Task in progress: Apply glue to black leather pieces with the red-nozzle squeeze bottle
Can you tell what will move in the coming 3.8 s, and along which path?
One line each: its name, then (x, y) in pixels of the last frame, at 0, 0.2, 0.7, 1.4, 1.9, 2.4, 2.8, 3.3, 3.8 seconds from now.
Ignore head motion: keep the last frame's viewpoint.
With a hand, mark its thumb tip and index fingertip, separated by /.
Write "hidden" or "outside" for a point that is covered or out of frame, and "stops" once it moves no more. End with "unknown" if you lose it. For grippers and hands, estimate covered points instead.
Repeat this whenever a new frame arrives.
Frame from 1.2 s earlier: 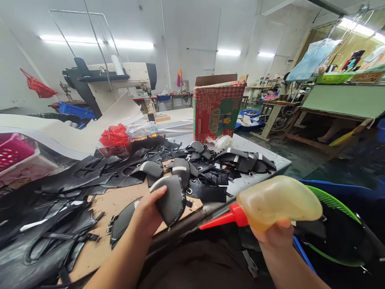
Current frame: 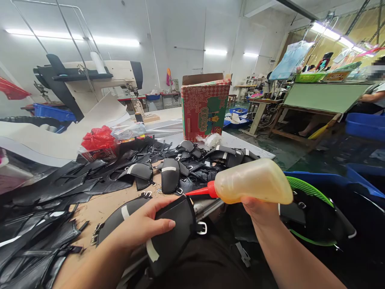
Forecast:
red-nozzle glue squeeze bottle: (250, 182) (251, 183) (248, 184) (251, 190) (252, 203) (256, 188) (260, 178) (318, 208) (329, 218)
black leather piece with white tape and buckles: (170, 233) (170, 231) (168, 229) (167, 218) (166, 214) (136, 196) (125, 180) (206, 158) hidden
left hand: (176, 222)/(179, 200) (175, 219)/(177, 198) (176, 217)/(178, 197) (172, 204)/(169, 186) (170, 200)/(169, 186) (129, 180)/(129, 176) (112, 174)/(114, 167) (204, 145)/(203, 141) unknown
right hand: (240, 197)/(245, 171) (242, 198)/(248, 177) (242, 196)/(242, 176) (243, 202)/(245, 185) (238, 218)/(254, 192) unknown

